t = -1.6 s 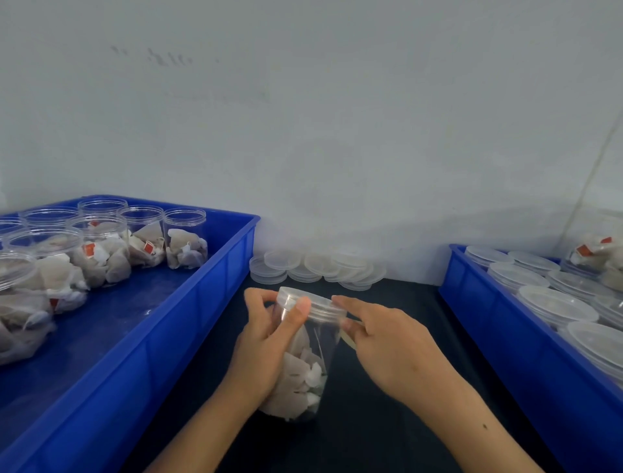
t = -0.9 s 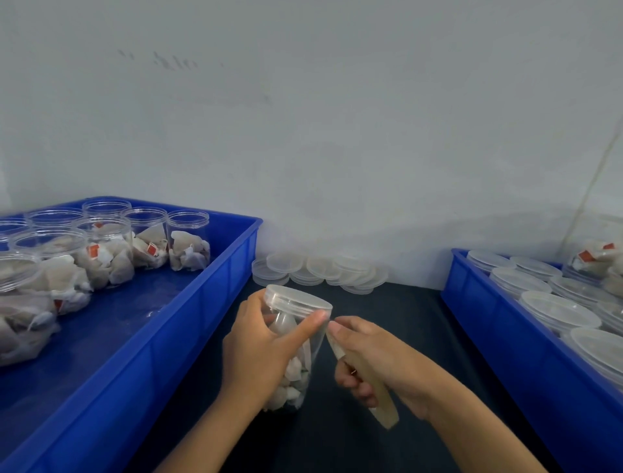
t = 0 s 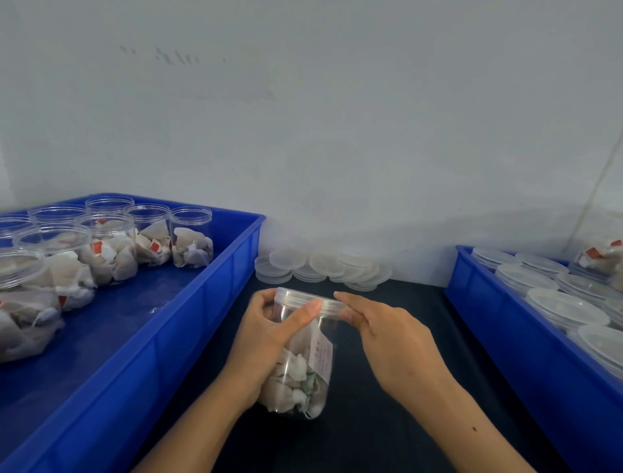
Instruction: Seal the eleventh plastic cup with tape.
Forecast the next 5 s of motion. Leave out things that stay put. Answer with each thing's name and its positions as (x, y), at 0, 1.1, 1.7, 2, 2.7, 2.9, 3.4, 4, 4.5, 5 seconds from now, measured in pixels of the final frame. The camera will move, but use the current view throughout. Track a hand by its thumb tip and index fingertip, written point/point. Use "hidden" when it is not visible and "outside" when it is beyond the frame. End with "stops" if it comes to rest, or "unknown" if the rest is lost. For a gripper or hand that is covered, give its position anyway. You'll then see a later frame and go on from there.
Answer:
roll of clear tape: hidden (368, 356) (346, 334) (339, 330) hidden hidden hidden hidden hidden (337, 316)
left hand: (325, 305)/(298, 293) (323, 319)/(305, 300) (312, 303)/(285, 289) (340, 311)/(296, 287) (320, 313)/(310, 298) (315, 317)/(296, 288) (342, 320)/(293, 285) (317, 314)/(310, 300) (308, 310)/(293, 297) (327, 311)/(295, 294)
right hand: (341, 300)/(332, 280) (336, 315)/(326, 295) (335, 307)/(324, 284) (335, 308)/(322, 286) (340, 314)/(326, 287) (337, 312)/(324, 287) (336, 315)/(328, 288) (339, 317)/(326, 289) (334, 311)/(320, 286) (338, 310)/(323, 284)

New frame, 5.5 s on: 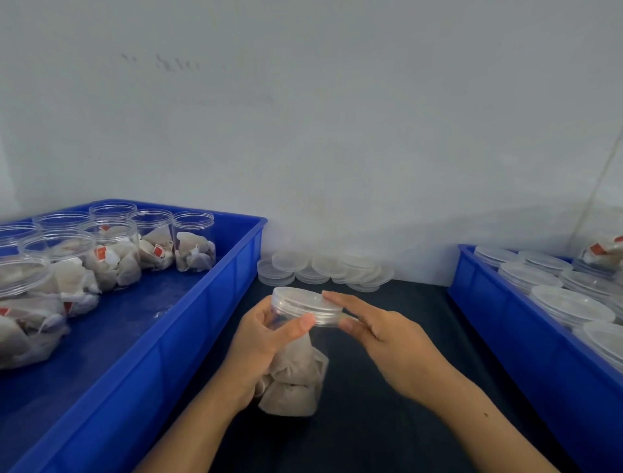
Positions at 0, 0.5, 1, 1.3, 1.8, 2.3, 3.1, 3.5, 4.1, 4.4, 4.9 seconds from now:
clear lidded plastic cup of tea bags: (299, 353) (302, 349) (298, 354) (299, 354) (290, 350) (291, 354) (292, 353) (297, 353) (298, 350) (300, 347) (310, 347)
roll of clear tape: (348, 323) (355, 330) (351, 320) (347, 320) (342, 321) (347, 320) (349, 322) (350, 323) (366, 326) (355, 317) (358, 317)
left hand: (311, 323)/(300, 297) (341, 320)/(300, 284) (321, 327)/(310, 299) (318, 324)/(311, 296) (319, 321)/(296, 291) (310, 330)/(300, 290) (324, 332)/(294, 283) (323, 337)/(304, 282) (339, 336)/(297, 282) (344, 340)/(297, 283) (359, 350)/(307, 286)
right hand: (339, 314)/(321, 287) (332, 315)/(323, 285) (337, 317)/(319, 286) (336, 315)/(320, 285) (326, 321)/(316, 286) (330, 318)/(319, 291) (333, 315)/(328, 290) (332, 316)/(338, 321) (345, 323)/(370, 345) (347, 316)/(360, 340) (357, 320)/(362, 343)

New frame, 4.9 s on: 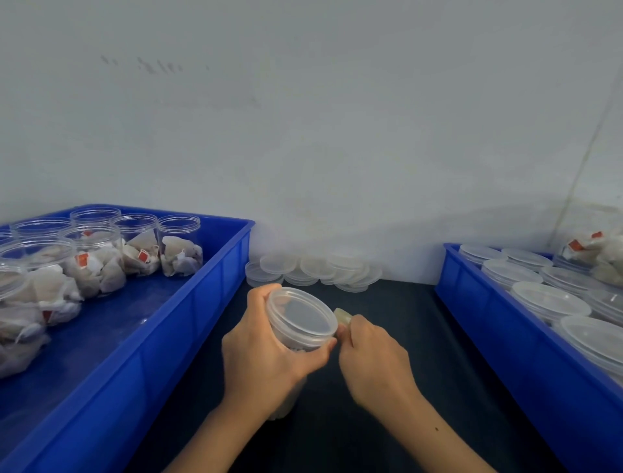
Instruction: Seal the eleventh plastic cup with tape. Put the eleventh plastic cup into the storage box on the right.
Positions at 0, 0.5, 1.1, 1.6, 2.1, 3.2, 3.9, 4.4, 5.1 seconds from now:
clear lidded plastic cup of tea bags: (294, 349) (326, 374) (303, 353) (297, 353) (295, 351) outside outside hidden hidden
roll of clear tape: (344, 318) (406, 303) (356, 336) (358, 354) stops
left hand: (343, 351)/(291, 288) (372, 393)/(326, 310) (344, 352)/(298, 291) (337, 345)/(280, 294) (321, 346)/(277, 300) outside outside unknown
right hand: (343, 320)/(347, 344) (403, 299)/(401, 328) (344, 323)/(361, 354) (358, 298)/(333, 287) (317, 321)/(311, 294) outside outside unknown

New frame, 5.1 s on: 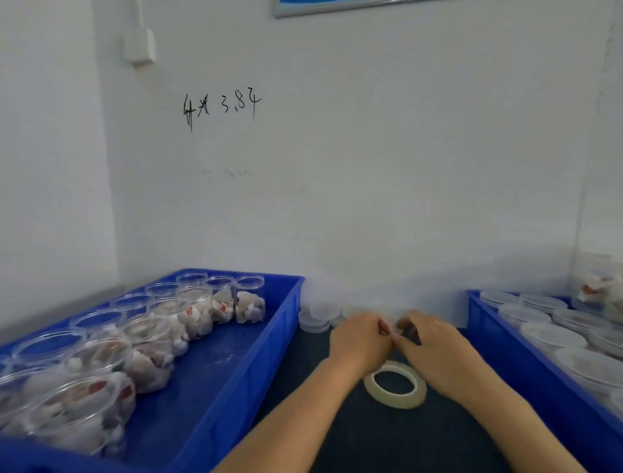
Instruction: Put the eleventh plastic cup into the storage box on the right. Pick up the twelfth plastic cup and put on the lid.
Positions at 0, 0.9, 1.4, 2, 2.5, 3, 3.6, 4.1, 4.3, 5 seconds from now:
clear plastic cup of tea bags: (249, 299) (248, 295) (251, 294) (266, 261) (351, 301) (339, 342) (335, 345) (334, 345) (334, 343) (361, 353)
translucent round plastic lid: hidden hidden hidden hidden hidden (376, 306) (377, 310) (374, 310) (383, 303) (406, 328)
left hand: (390, 332)/(396, 336) (255, 296)/(243, 298) (262, 307)/(239, 299) (272, 265)/(250, 259) (353, 305)/(330, 284) (360, 369)/(319, 318) (357, 371)/(317, 318) (358, 369)/(317, 319) (357, 370)/(316, 318) (380, 386)/(350, 342)
right hand: (388, 327)/(391, 324) (269, 276)/(268, 281) (256, 288)/(254, 291) (262, 267)/(277, 253) (342, 304)/(368, 282) (350, 327)/(351, 324) (380, 316)/(384, 306) (384, 316)/(378, 304) (395, 315)/(389, 304) (404, 329)/(404, 341)

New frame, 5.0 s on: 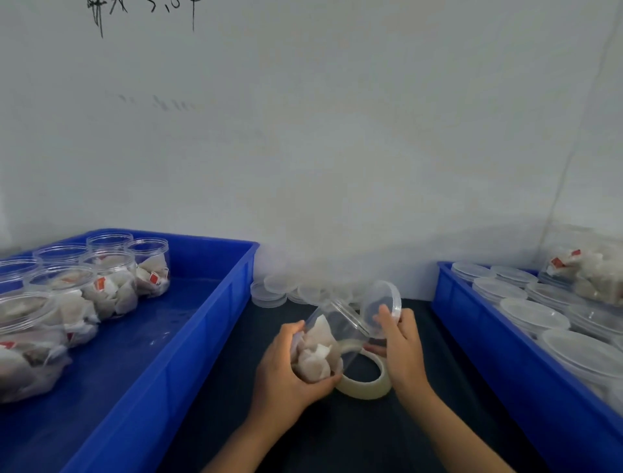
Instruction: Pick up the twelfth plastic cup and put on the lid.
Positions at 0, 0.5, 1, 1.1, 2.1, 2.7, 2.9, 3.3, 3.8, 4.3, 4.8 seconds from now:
roll of clear tape: (361, 370) (361, 370) (361, 370) (361, 370) (361, 370) (361, 370) (361, 370) (361, 370) (361, 370) (359, 368) (360, 355)
clear plastic cup of tea bags: (326, 341) (315, 340) (313, 352) (313, 354) (307, 347) (306, 345) (306, 344) (310, 343) (312, 344) (290, 345) (305, 351)
translucent round plastic lid: (381, 309) (352, 318) (351, 334) (352, 336) (344, 326) (343, 321) (345, 322) (346, 318) (326, 317) (288, 311) (304, 317)
left hand: (348, 382)/(313, 327) (327, 386)/(301, 320) (304, 349)/(294, 329) (302, 345)/(295, 328) (308, 365)/(290, 323) (305, 352)/(303, 332) (305, 352)/(298, 331) (311, 355)/(298, 333) (327, 389)/(297, 328) (314, 370)/(270, 330) (312, 357)/(287, 338)
right hand: (378, 309)/(377, 323) (343, 307)/(337, 297) (348, 327)/(341, 303) (353, 333)/(340, 306) (348, 316)/(330, 289) (338, 312)/(325, 292) (348, 305)/(328, 286) (344, 300)/(325, 300) (318, 311)/(316, 289) (346, 387)/(352, 380) (369, 378)/(355, 375)

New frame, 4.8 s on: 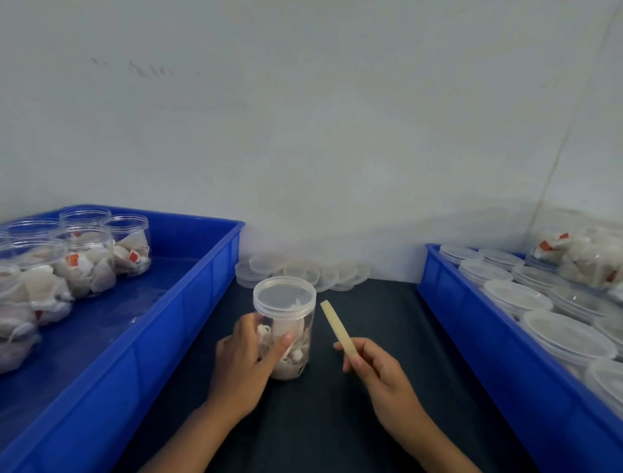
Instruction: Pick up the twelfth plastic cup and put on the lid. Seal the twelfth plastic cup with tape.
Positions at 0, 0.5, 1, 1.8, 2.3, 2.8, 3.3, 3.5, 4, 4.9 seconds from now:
roll of clear tape: (341, 334) (359, 353) (352, 354) (351, 349) (355, 354) (369, 354) (356, 356) (349, 355) (333, 358) (368, 351)
left hand: (289, 335)/(267, 316) (337, 383)/(349, 336) (358, 396)/(361, 346) (346, 392)/(353, 353) (353, 391)/(358, 372) (343, 412)/(356, 392) (342, 357)/(349, 344) (330, 344)/(348, 353) (316, 326)/(313, 359) (367, 389)/(375, 375)
right hand: (348, 357)/(334, 353) (355, 348)/(340, 340) (344, 350)/(327, 332) (336, 370)/(330, 382) (345, 358)/(345, 351) (397, 321)/(375, 353) (331, 387)/(327, 387) (323, 397)/(318, 379) (337, 422)/(327, 413) (357, 362)/(339, 333)

